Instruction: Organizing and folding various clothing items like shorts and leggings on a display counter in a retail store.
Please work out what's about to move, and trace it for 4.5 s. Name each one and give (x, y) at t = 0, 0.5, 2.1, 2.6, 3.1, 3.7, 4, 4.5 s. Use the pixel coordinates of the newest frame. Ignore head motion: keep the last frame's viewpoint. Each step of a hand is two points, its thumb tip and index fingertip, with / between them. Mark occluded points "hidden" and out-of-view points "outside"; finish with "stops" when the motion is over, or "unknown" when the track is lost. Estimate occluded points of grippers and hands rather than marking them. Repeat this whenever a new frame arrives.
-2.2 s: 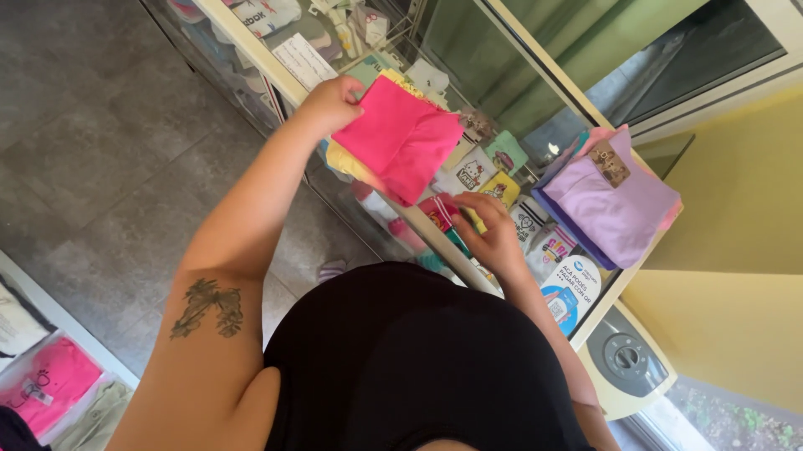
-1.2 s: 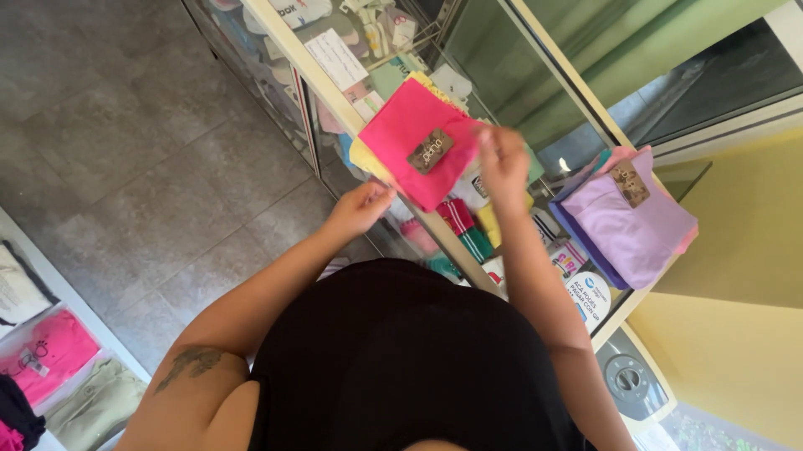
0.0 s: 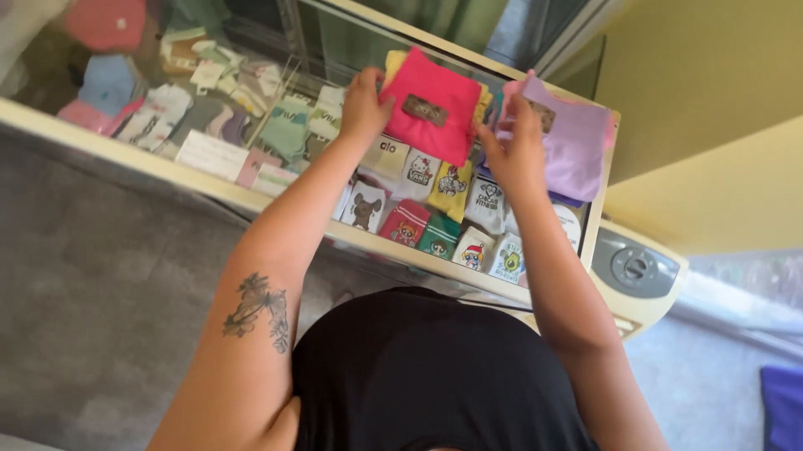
left hand: (391, 94)/(385, 76) (441, 160)/(426, 120) unknown
right hand: (482, 129)/(510, 100) (588, 270)/(607, 256) unknown

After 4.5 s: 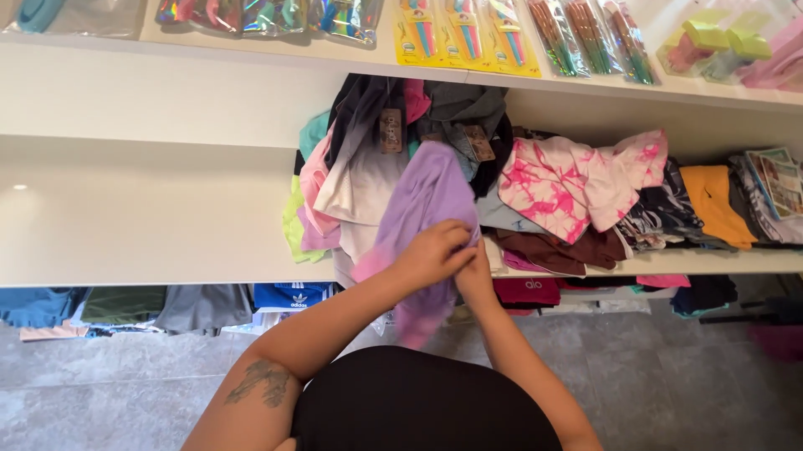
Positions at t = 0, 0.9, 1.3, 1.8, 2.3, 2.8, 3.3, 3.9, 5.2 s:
lilac and pink ombre shorts: (424, 232) (500, 381) outside outside outside outside outside outside outside
left hand: (473, 252)/(469, 245) (459, 328)/(472, 316) (573, 396)/(585, 390) outside outside unknown
right hand: (451, 245)/(469, 222) (594, 445)/(591, 427) outside outside unknown

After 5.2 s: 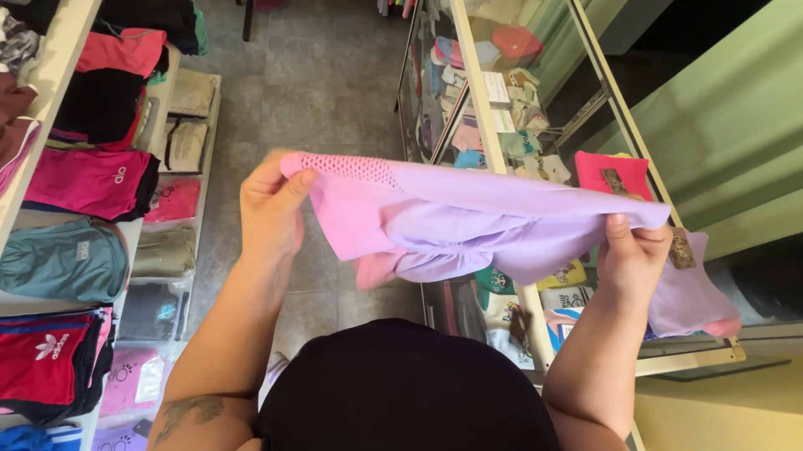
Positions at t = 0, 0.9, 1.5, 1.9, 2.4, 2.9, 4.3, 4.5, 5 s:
lilac and pink ombre shorts: (464, 223) (498, 161) (553, 135) (557, 146) (525, 128) (523, 152) (513, 169) (521, 160) (534, 183)
left hand: (312, 174)/(309, 166) (449, 63)/(439, 55) (568, 55)/(558, 53) (477, 124)/(467, 117) (473, 85)/(489, 73) (532, 83)/(527, 84) (508, 125)/(524, 118) (512, 114)/(526, 115) (516, 184)/(539, 181)
right hand: (616, 215)/(614, 204) (627, 246)/(626, 241) (620, 202)/(637, 197) (531, 214)/(538, 207) (575, 220)/(581, 221) (571, 215)/(591, 216) (559, 224)/(572, 228) (564, 222)/(579, 223) (565, 243)/(596, 243)

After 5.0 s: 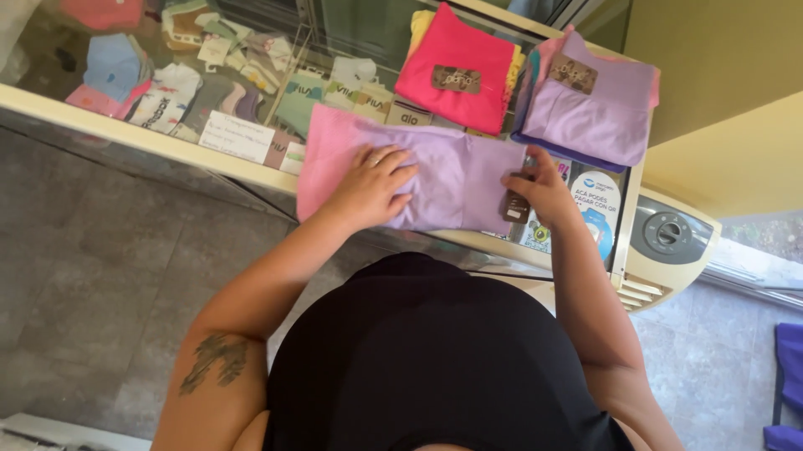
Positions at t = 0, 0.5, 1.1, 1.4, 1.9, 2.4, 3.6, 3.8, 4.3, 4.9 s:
lilac and pink ombre shorts: (414, 173) (390, 179) (384, 174) (358, 168) (327, 170) (376, 180) (372, 178) (371, 180) (362, 189) (368, 183)
left hand: (409, 199)/(418, 170) (371, 139)/(396, 153) (368, 158)/(363, 162) (349, 154)/(347, 147) (293, 147)/(288, 149) (351, 147)/(348, 128) (335, 206)/(323, 244) (343, 204)/(341, 231) (349, 205)/(322, 240) (351, 206)/(350, 232)
right hand: (503, 186)/(518, 153) (441, 185)/(440, 123) (382, 216)/(373, 192) (381, 221)/(373, 174) (364, 221)/(353, 183) (394, 237)/(387, 209) (411, 154)/(413, 145) (376, 131)/(390, 112) (341, 144)/(373, 142) (362, 134)/(372, 134)

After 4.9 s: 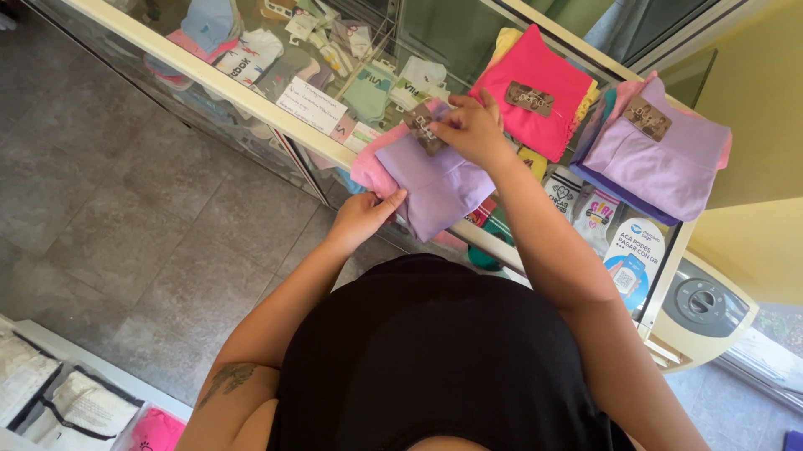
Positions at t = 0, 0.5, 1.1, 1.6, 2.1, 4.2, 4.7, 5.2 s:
lilac and pink ombre shorts: (424, 175) (427, 172) (439, 179) (572, 69) (554, 89) hidden hidden hidden
left hand: (405, 192)/(394, 217) (411, 194)/(389, 206) (407, 199)/(397, 154) (531, 59)/(526, 3) (510, 82)/(506, 48) outside outside outside
right hand: (429, 128)/(438, 130) (438, 167)/(473, 119) (451, 175)/(480, 149) (593, 80)/(671, 46) (570, 106)/(621, 78) unknown

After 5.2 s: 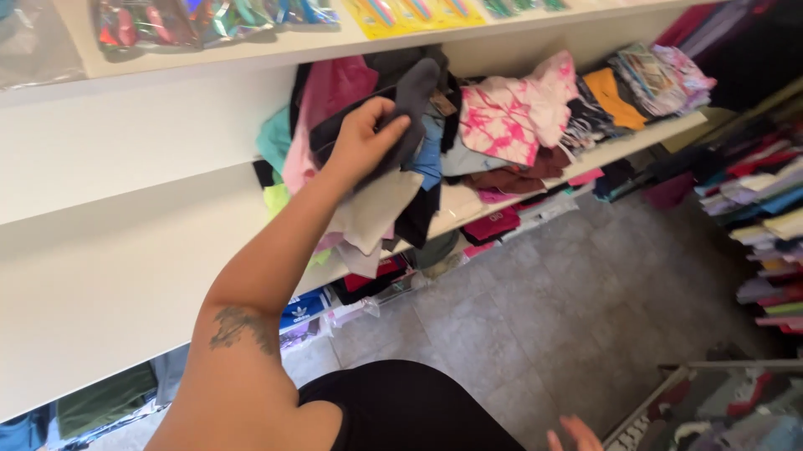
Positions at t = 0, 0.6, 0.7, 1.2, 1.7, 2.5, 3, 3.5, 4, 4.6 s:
gray and white ombre shorts: (383, 157) outside outside outside outside outside outside outside outside outside
left hand: (405, 121)/(397, 123) outside/(608, 448) outside outside outside outside outside outside outside outside
right hand: (550, 429)/(561, 413) outside/(665, 440) outside outside outside outside outside outside outside outside

